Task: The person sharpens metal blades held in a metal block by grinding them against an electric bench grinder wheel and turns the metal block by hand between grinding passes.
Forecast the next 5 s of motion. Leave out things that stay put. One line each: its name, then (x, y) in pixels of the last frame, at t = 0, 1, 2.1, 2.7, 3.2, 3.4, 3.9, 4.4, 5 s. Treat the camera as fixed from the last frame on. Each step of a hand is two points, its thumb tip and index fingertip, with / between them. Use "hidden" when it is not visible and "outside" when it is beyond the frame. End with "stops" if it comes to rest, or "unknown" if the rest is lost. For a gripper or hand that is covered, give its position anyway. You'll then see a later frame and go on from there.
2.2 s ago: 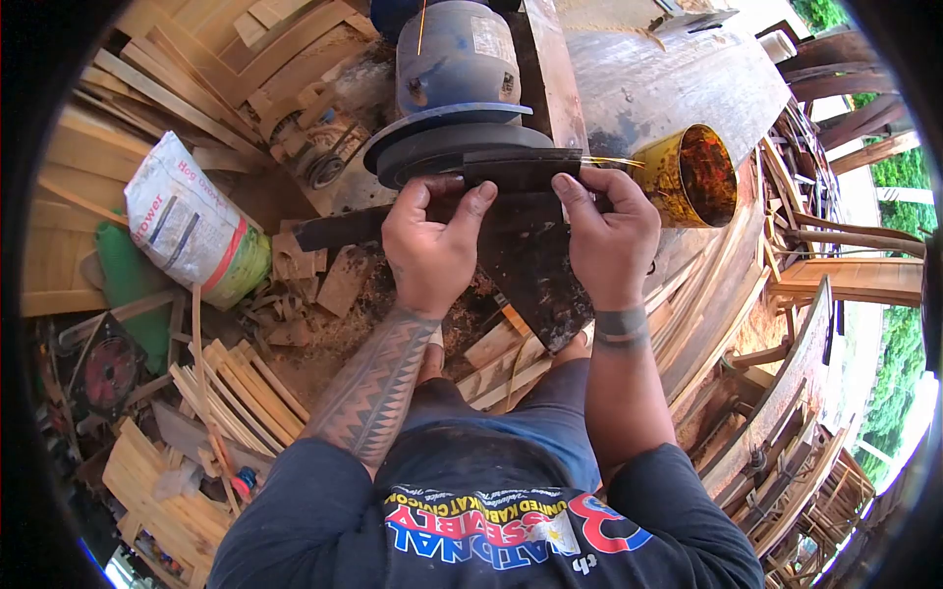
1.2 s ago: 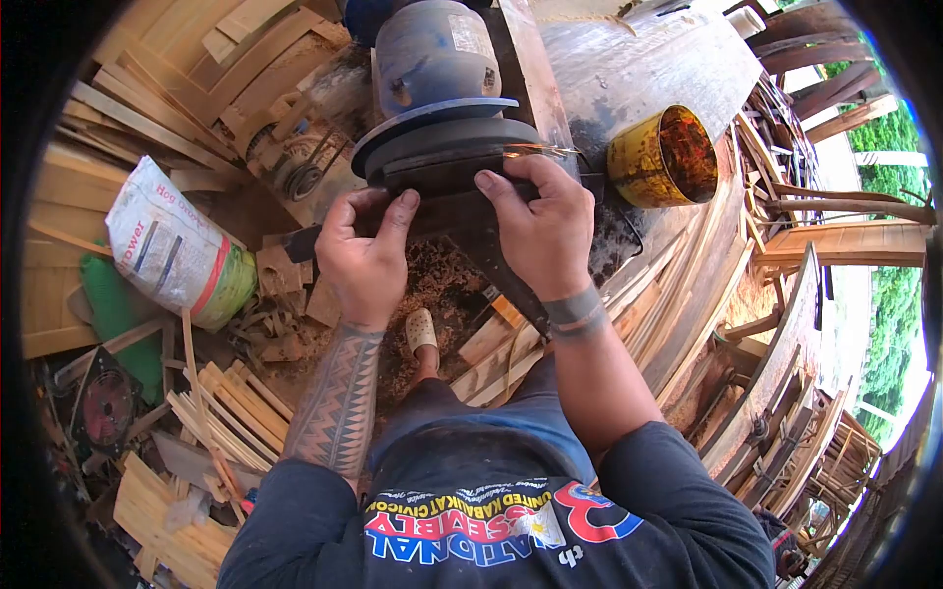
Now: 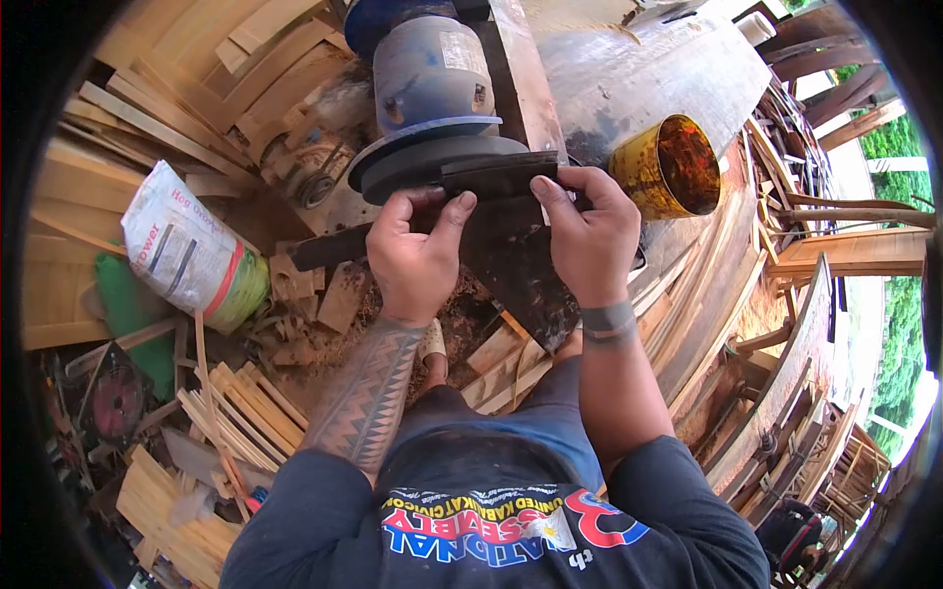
metal blade-holder block with blades: (500, 177) (523, 175) (437, 188) (434, 186) (478, 179) (485, 177) (431, 187) (394, 197) (365, 204)
left hand: (469, 196)/(443, 196) (498, 192)/(468, 196) (404, 206)/(384, 210) (400, 207)/(379, 211) (446, 200)/(420, 203) (452, 198)/(423, 196) (393, 207)/(373, 208) (359, 217)/(341, 216) (332, 224)/(319, 223)
right hand: (541, 182)/(555, 176) (562, 178)/(574, 174) (477, 189)/(498, 181) (471, 192)/(497, 183) (519, 185)/(541, 179) (523, 185)/(542, 181) (470, 191)/(495, 184) (430, 199)/(458, 192) (403, 202)/(430, 193)

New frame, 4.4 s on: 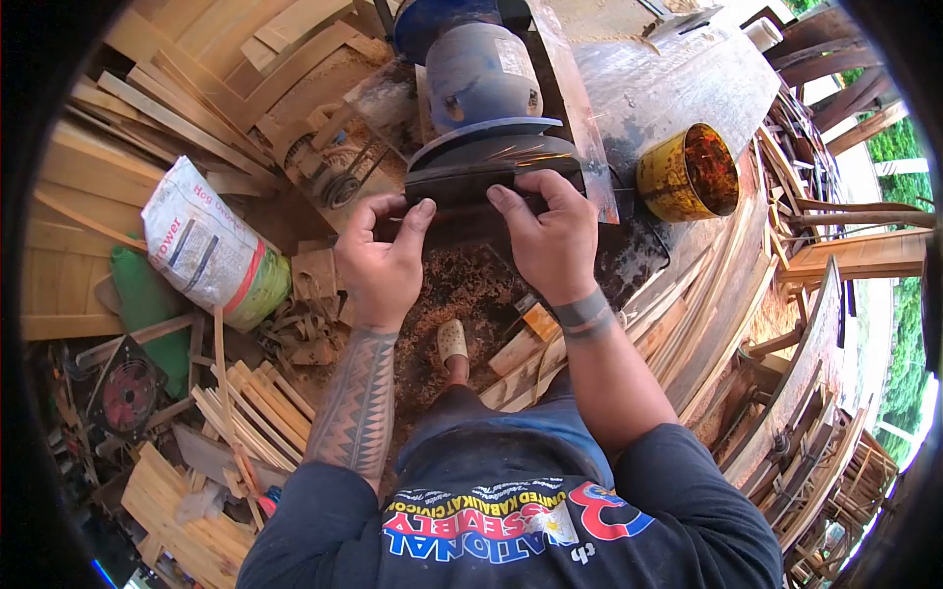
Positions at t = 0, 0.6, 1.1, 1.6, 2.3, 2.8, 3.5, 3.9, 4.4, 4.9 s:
metal blade-holder block with blades: (460, 187) (431, 192) (444, 188) (518, 180) (507, 183) (477, 184) (531, 176) (549, 174) (577, 174) (607, 173)
left hand: (427, 203)/(405, 203) (399, 209)/(382, 209) (410, 206)/(392, 207) (489, 196)/(463, 199) (477, 198)/(452, 201) (447, 204)/(423, 208) (502, 195)/(477, 200) (525, 192)/(495, 195) (550, 189)/(525, 191) (586, 186)/(560, 186)
right hand: (495, 190)/(518, 187) (469, 191)/(493, 185) (479, 191)/(503, 188) (554, 183)/(569, 177) (542, 185)/(559, 176) (514, 190)/(531, 189) (567, 184)/(580, 174) (582, 183)/(596, 174) (609, 182)/(619, 174) (639, 183)/(649, 175)

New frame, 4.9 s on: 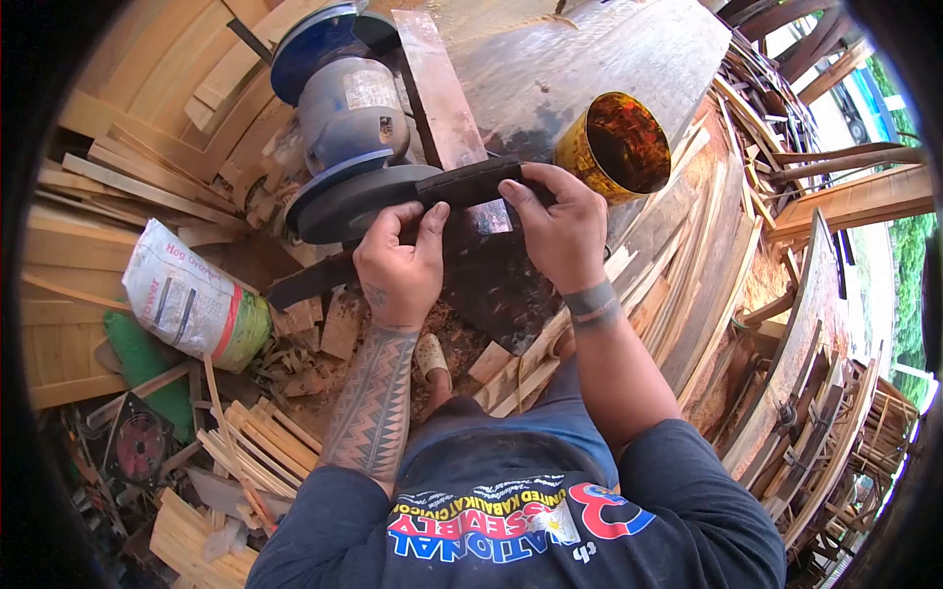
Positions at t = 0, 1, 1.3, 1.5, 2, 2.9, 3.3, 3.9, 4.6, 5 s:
metal blade-holder block with blades: (469, 184) (587, 476) (580, 514) (580, 519) (579, 506) (578, 504) (574, 518) (569, 517) stops
left hand: (443, 206)/(420, 211) (531, 521)/(530, 550) (519, 547)/(514, 575) (523, 552)/(519, 576) (531, 554)/(562, 558) (531, 556)/(556, 565) (531, 570)/(568, 564) (531, 571)/(564, 566) (519, 558)/(569, 522) (525, 555)/(564, 522)
right hand: (509, 185)/(524, 172) (627, 449)/(635, 394) (635, 490)/(642, 435) (635, 487)/(633, 430) (614, 465)/(600, 411) (599, 461)/(579, 410) (593, 477)/(573, 431) (584, 468)/(569, 424) (577, 464)/(558, 421) (574, 460)/(556, 413)

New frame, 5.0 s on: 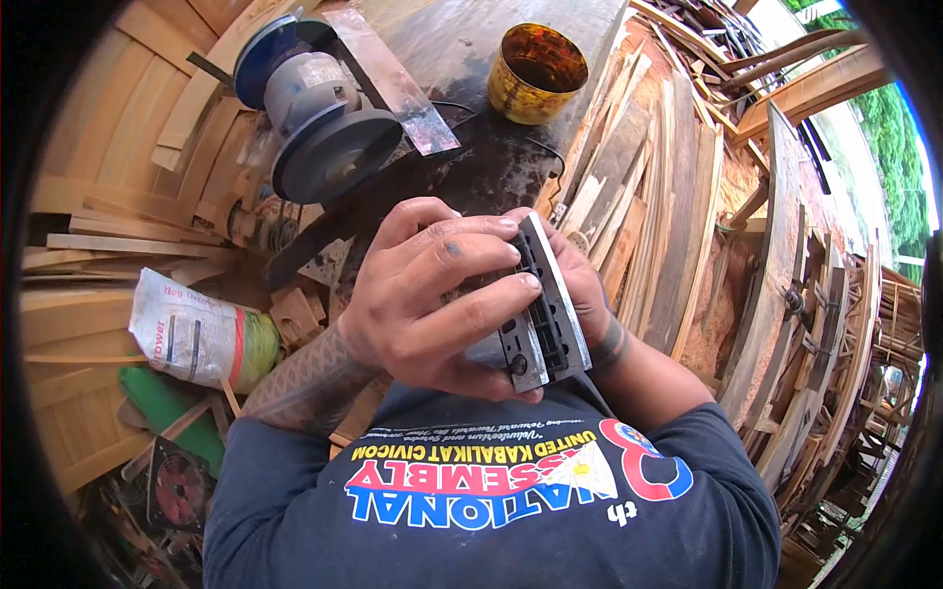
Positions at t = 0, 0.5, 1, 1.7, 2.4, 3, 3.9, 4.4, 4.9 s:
metal blade-holder block with blades: (544, 305) (543, 296) (542, 299) (545, 307) (534, 321) (526, 315) (510, 297) (525, 317) (539, 356)
left hand: (525, 376)/(531, 284) (530, 394)/(556, 368) (531, 396)/(552, 365) (526, 387)/(544, 317) (523, 395)/(567, 293) (520, 391)/(553, 282) (510, 384)/(553, 372) (524, 408)/(561, 370) (528, 425)/(571, 322)
right hand: (535, 255)/(508, 224) (540, 250)/(514, 216) (553, 260)/(524, 223) (558, 267)/(525, 230) (524, 270)/(502, 231) (518, 259)/(497, 224) (523, 259)/(504, 224) (540, 273)/(509, 234) (538, 298)/(512, 248)

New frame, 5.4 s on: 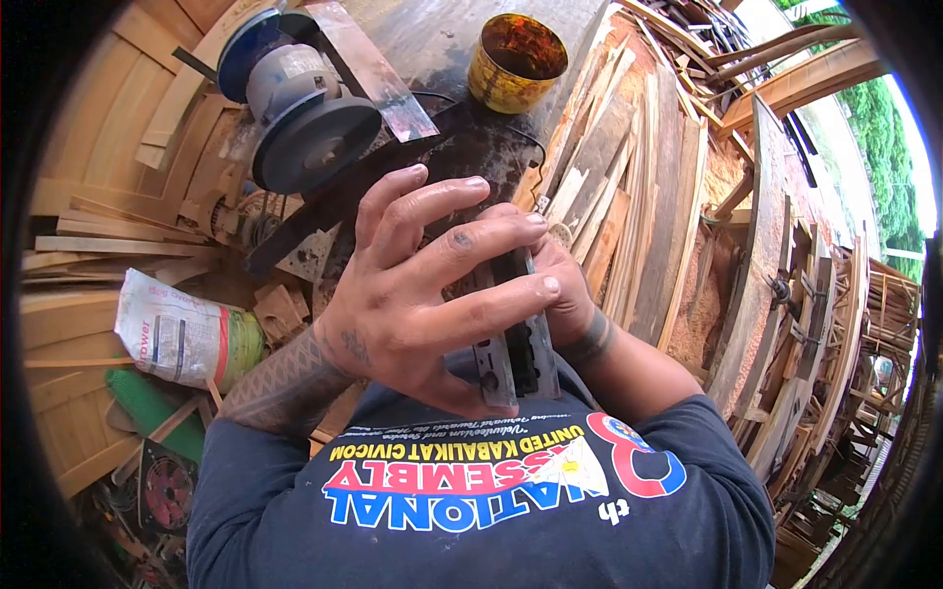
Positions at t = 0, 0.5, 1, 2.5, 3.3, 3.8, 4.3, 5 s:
metal blade-holder block with blades: (513, 327) (517, 280) (531, 39) (335, 160) (349, 130) (374, 112) (351, 127) (316, 152)
left hand: (507, 403)/(542, 287) (515, 377)/(513, 280) (450, 304)/(460, 284) (317, 185)/(298, 181) (328, 156)/(312, 160) (353, 138)/(338, 137) (333, 154)/(316, 157) (299, 179)/(284, 180)
right hand: (510, 274)/(483, 218) (534, 235)/(497, 200) (537, 16)/(536, 10) (354, 144)/(368, 127) (379, 119)/(385, 107) (403, 99)/(412, 88) (378, 116)/(387, 103) (341, 135)/(348, 121)

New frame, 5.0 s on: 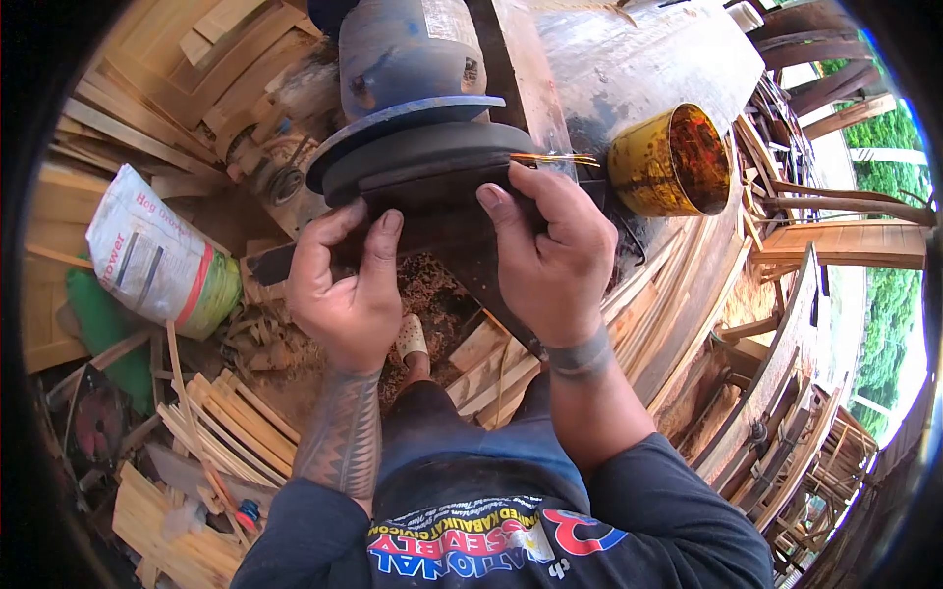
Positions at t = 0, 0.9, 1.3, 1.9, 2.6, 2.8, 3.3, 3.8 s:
metal blade-holder block with blades: (436, 193) (412, 197) (469, 177) (526, 172) (506, 176) (491, 178) (449, 189) (403, 200)
left hand: (388, 218)/(361, 207) (364, 227)/(336, 213) (417, 210)/(387, 199) (485, 197)/(458, 183) (462, 202)/(433, 191) (446, 205)/(417, 194) (405, 215)/(373, 210) (359, 228)/(329, 212)
right hand: (492, 191)/(512, 173) (469, 193)/(489, 178) (524, 184)/(546, 168) (568, 183)/(584, 169) (557, 187)/(567, 173) (545, 185)/(560, 171) (508, 192)/(523, 174) (467, 198)/(479, 180)

